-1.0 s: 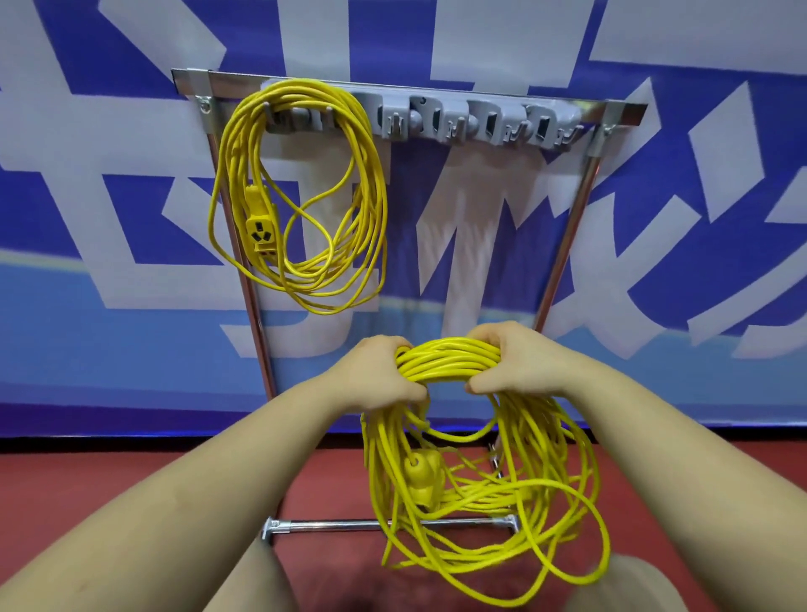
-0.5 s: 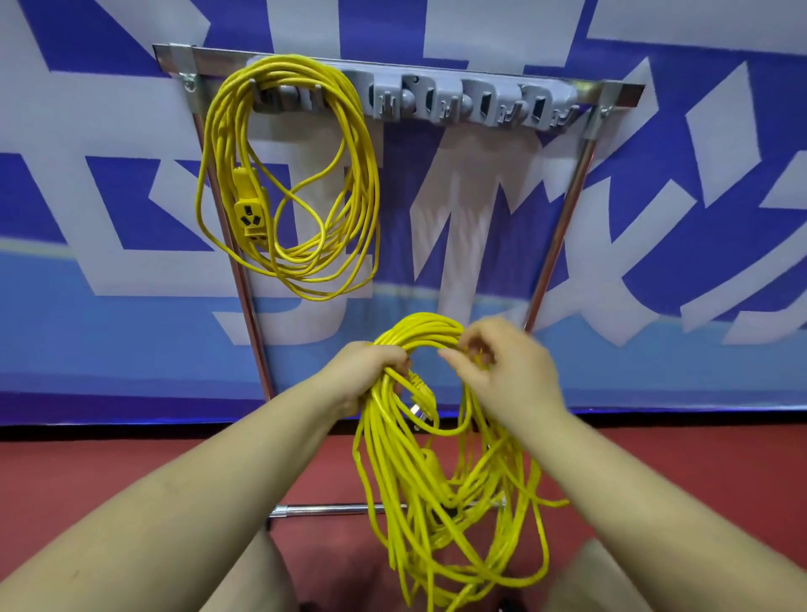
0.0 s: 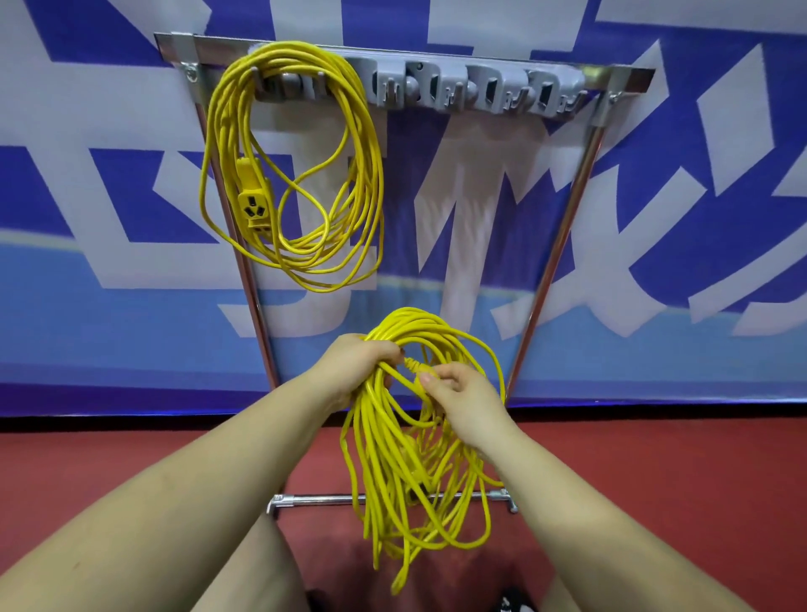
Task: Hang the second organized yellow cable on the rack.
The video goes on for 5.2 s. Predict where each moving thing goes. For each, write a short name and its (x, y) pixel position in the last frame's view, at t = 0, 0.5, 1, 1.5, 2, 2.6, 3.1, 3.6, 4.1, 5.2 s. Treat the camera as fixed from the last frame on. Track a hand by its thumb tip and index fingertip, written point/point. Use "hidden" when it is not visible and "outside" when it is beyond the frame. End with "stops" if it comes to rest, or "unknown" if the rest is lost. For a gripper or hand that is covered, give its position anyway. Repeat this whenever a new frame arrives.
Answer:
coiled yellow extension cable: (420, 439) (394, 442) (373, 409) (413, 425) (429, 400) (435, 403) (456, 360) (500, 287) (546, 201) (520, 189)
left hand: (399, 363)/(397, 365) (402, 343)/(381, 332) (403, 341)/(387, 316) (432, 338)/(426, 314) (439, 301)/(431, 286) (447, 307)/(446, 265) (439, 273)/(432, 254) (488, 178)/(483, 171) (557, 59)/(543, 46) (514, 103)/(522, 19)
right hand: (420, 373)/(420, 377) (443, 383)/(450, 363) (455, 320)/(460, 303) (476, 294)/(462, 295) (438, 329)/(476, 265) (458, 307)/(469, 300) (503, 254)/(520, 262) (563, 183)/(566, 175) (636, 38)/(619, 61) (598, 85)/(586, 96)

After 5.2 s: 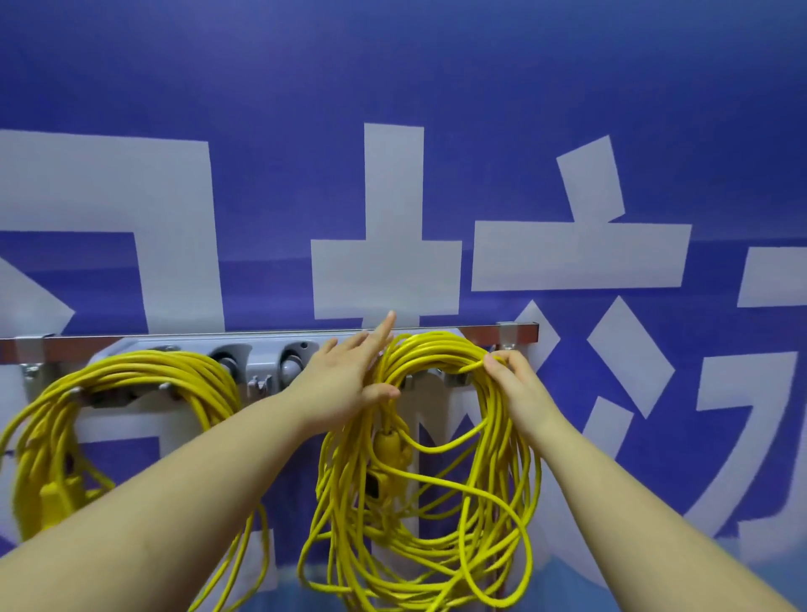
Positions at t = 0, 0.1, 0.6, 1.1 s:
right hand: (485, 354)/(479, 359) (485, 357)/(481, 360) (466, 358)/(480, 338) (458, 362)/(476, 336)

